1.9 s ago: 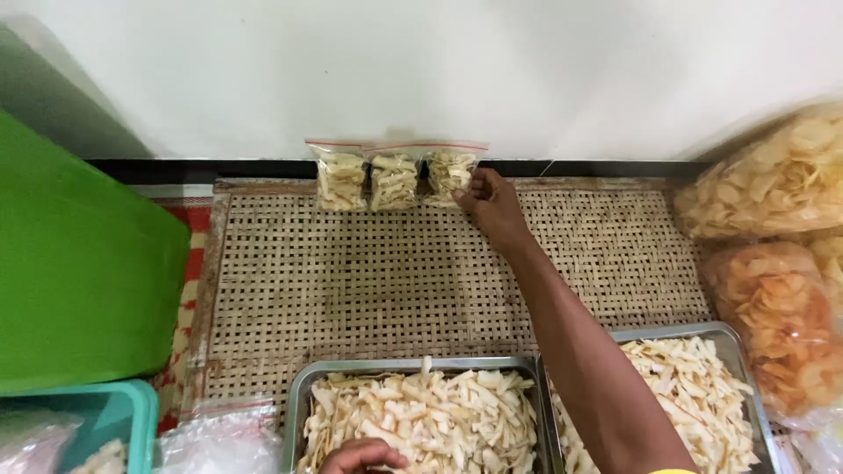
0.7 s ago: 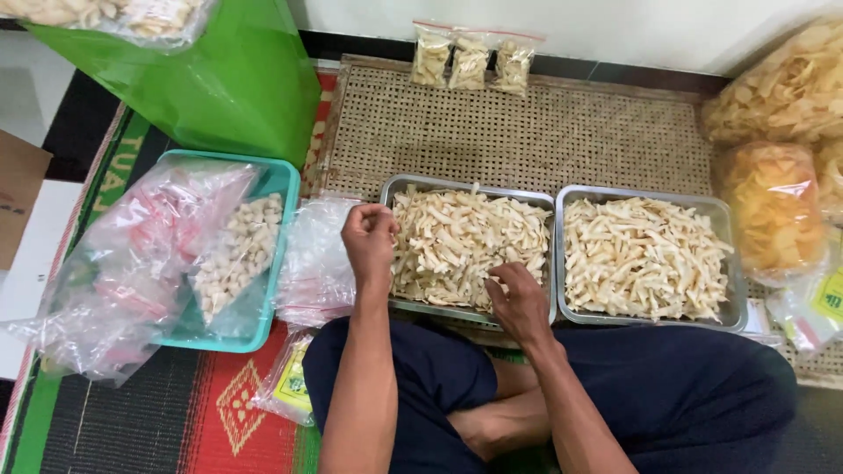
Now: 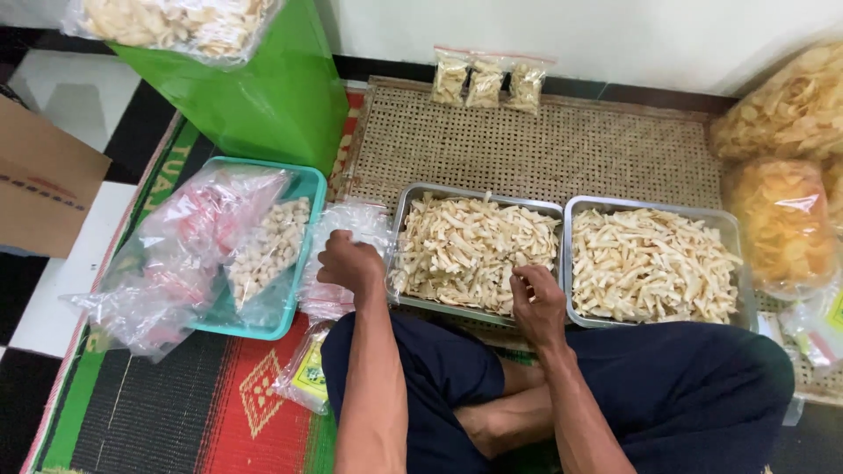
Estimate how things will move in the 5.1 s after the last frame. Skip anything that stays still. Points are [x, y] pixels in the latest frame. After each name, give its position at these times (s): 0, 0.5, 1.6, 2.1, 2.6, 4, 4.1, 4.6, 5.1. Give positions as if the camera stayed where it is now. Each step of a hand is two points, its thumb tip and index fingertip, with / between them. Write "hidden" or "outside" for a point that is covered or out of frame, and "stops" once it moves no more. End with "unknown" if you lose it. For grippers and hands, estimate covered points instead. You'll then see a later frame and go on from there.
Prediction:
small clear zip bag with red seal: [350, 240] [408, 246] [555, 259] [590, 252] [552, 258] [489, 216] [490, 212] [482, 220] [473, 223]
small clear zip bag with red seal: hidden [401, 248] [485, 267] [399, 271] [359, 240] hidden hidden hidden hidden
left hand: [356, 252]/[351, 240] [390, 232]/[384, 233] [498, 270]/[483, 251] [415, 263]/[387, 235] [339, 241]/[342, 226] [476, 229]/[479, 217] [495, 234]/[488, 196] [502, 231]/[483, 193] [497, 225]/[466, 190]
right hand: [516, 276]/[514, 272] [498, 293]/[500, 289] [603, 271]/[596, 272] [617, 266]/[613, 270] [598, 269]/[596, 271] [507, 211]/[507, 215] [506, 211]/[505, 212] [498, 217]/[499, 221] [496, 221]/[498, 217]

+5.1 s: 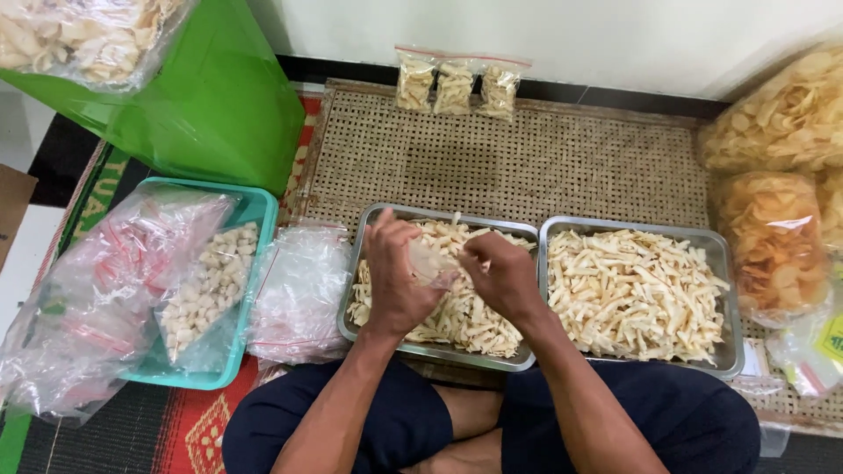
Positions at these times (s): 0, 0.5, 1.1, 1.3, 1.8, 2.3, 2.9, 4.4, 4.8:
small clear zip bag with red seal: [433, 262] [430, 261] [431, 261] [433, 262] [448, 274] [439, 273] [451, 292] [434, 280] [438, 286]
left hand: [457, 268]/[421, 230] [461, 278]/[413, 228] [458, 276]/[420, 240] [460, 274]/[423, 240] [466, 283]/[446, 253] [468, 286]/[438, 252] [490, 334]/[468, 243] [458, 300]/[426, 262] [462, 301]/[435, 267]
right hand: [461, 255]/[463, 250] [462, 286]/[460, 277] [493, 254]/[493, 248] [488, 257]/[493, 247] [463, 286]/[459, 280] [445, 299]/[437, 269] [462, 304]/[459, 306] [493, 267]/[496, 253] [448, 281]/[451, 267]

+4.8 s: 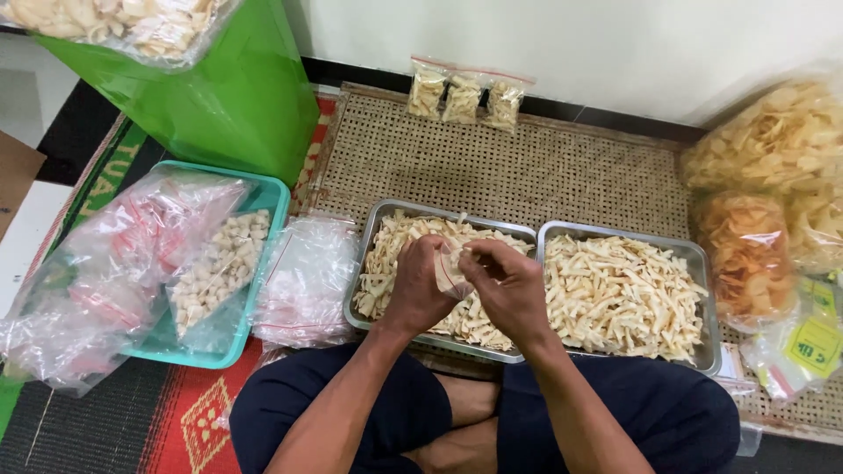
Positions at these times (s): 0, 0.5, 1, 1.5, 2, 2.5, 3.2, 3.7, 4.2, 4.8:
small clear zip bag with red seal: [450, 269] [453, 267] [444, 256] [418, 242] [437, 253] [452, 260] [452, 261] [448, 260] [433, 247] [440, 251]
pinch of pale chip strips: hidden hidden hidden hidden [491, 274] [493, 252] [466, 253] hidden hidden hidden
left hand: [469, 286]/[447, 251] [471, 282]/[449, 251] [468, 272]/[441, 232] [451, 255]/[418, 226] [462, 267]/[432, 234] [473, 277]/[445, 244] [470, 277]/[447, 250] [470, 276]/[452, 248] [465, 265]/[434, 232] [464, 267]/[434, 235]
right hand: [462, 261]/[466, 249] [459, 273]/[473, 245] [476, 234]/[482, 228] [437, 296]/[432, 281] [482, 276]/[480, 267] [475, 247]/[475, 238] [467, 260]/[466, 249] [459, 255]/[447, 248] [447, 309]/[443, 270] [487, 285]/[488, 275]

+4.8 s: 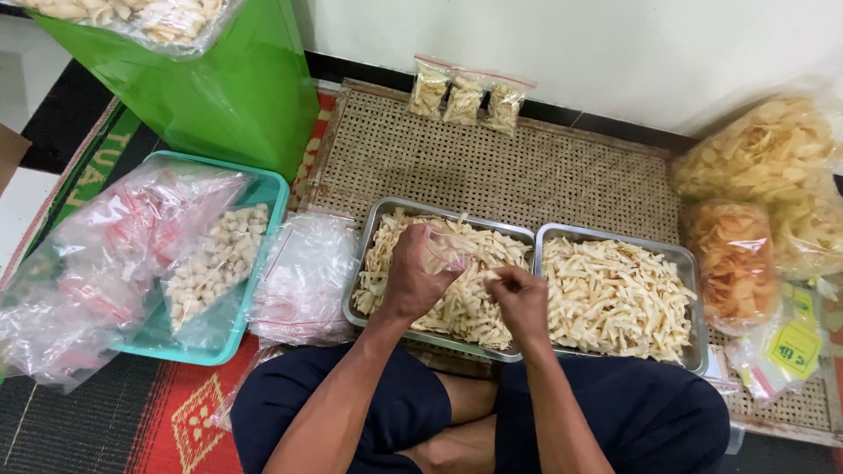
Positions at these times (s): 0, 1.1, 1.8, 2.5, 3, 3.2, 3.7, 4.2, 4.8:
small clear zip bag with red seal: [444, 252] [446, 259] [444, 256] [432, 243] [446, 254] [451, 260] [447, 259] [425, 243] [434, 245]
pinch of pale chip strips: [489, 275] [452, 268] [445, 255] hidden hidden hidden hidden hidden hidden
pinch of pale chip strips: hidden hidden hidden hidden [504, 284] [516, 255] [452, 258] hidden hidden
left hand: [467, 268]/[438, 236] [472, 269]/[449, 244] [466, 266]/[443, 240] [462, 258]/[430, 228] [468, 270]/[441, 234] [473, 277]/[450, 242] [470, 272]/[450, 242] [458, 252]/[426, 227] [464, 261]/[431, 227]
right hand: [487, 286]/[489, 276] [460, 254]/[453, 252] [449, 260]/[450, 237] [450, 304]/[452, 293] [492, 287]/[502, 275] [502, 259]/[511, 244] [452, 250]/[463, 235] [447, 330]/[456, 280] [469, 307]/[472, 301]

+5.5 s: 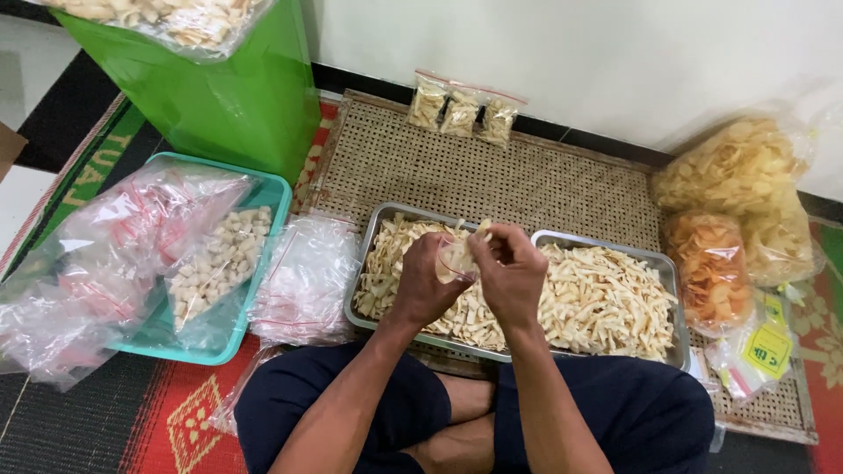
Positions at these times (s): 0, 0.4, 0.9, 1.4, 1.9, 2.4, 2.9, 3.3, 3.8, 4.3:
small clear zip bag with red seal: [454, 259] [454, 261] [452, 264] [453, 262] [452, 259] [453, 263] [444, 254] [440, 250] [442, 253] [458, 266]
pinch of pale chip strips: [481, 233] [466, 244] hidden hidden hidden hidden hidden hidden hidden hidden
pinch of pale chip strips: hidden hidden hidden hidden hidden hidden hidden hidden [478, 289] [506, 271]
left hand: [478, 279]/[454, 246] [477, 279]/[456, 247] [471, 277]/[452, 247] [482, 275]/[452, 246] [483, 279]/[456, 238] [468, 287]/[463, 249] [460, 278]/[451, 242] [466, 276]/[445, 230] [463, 273]/[443, 232] [467, 292]/[459, 248]
right hand: [474, 237]/[481, 232] [466, 241]/[479, 234] [454, 257]/[463, 251] [461, 274]/[462, 272] [459, 287]/[454, 266] [462, 284]/[473, 281] [469, 288]/[472, 276] [427, 308]/[436, 282] [475, 293]/[478, 285] [501, 272]/[508, 259]

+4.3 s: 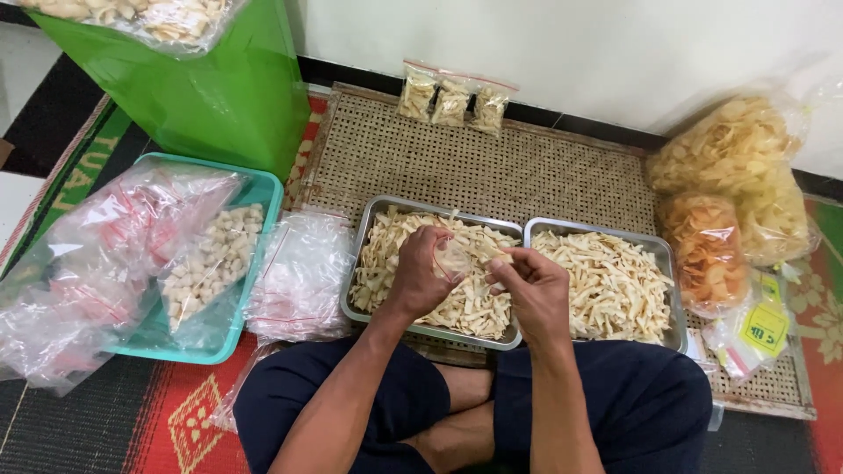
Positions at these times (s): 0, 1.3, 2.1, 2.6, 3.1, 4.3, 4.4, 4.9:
small clear zip bag with red seal: [452, 257] [451, 259] [452, 262] [450, 261] [431, 241] [433, 241] [435, 241] [450, 253]
pinch of pale chip strips: [499, 259] [456, 250] hidden hidden hidden hidden hidden hidden
pinch of pale chip strips: hidden hidden hidden hidden hidden [455, 284] [461, 280] [492, 250]
left hand: [462, 282]/[452, 239] [461, 278]/[455, 242] [464, 276]/[454, 243] [478, 281]/[459, 238] [464, 258]/[435, 225] [463, 260]/[435, 223] [466, 262]/[439, 223] [466, 272]/[446, 228]
right hand: [495, 261]/[501, 248] [462, 237]/[463, 228] [451, 219]/[447, 225] [458, 249]/[456, 244] [455, 292]/[457, 269] [448, 288]/[455, 277] [458, 284]/[465, 274] [499, 257]/[507, 247]

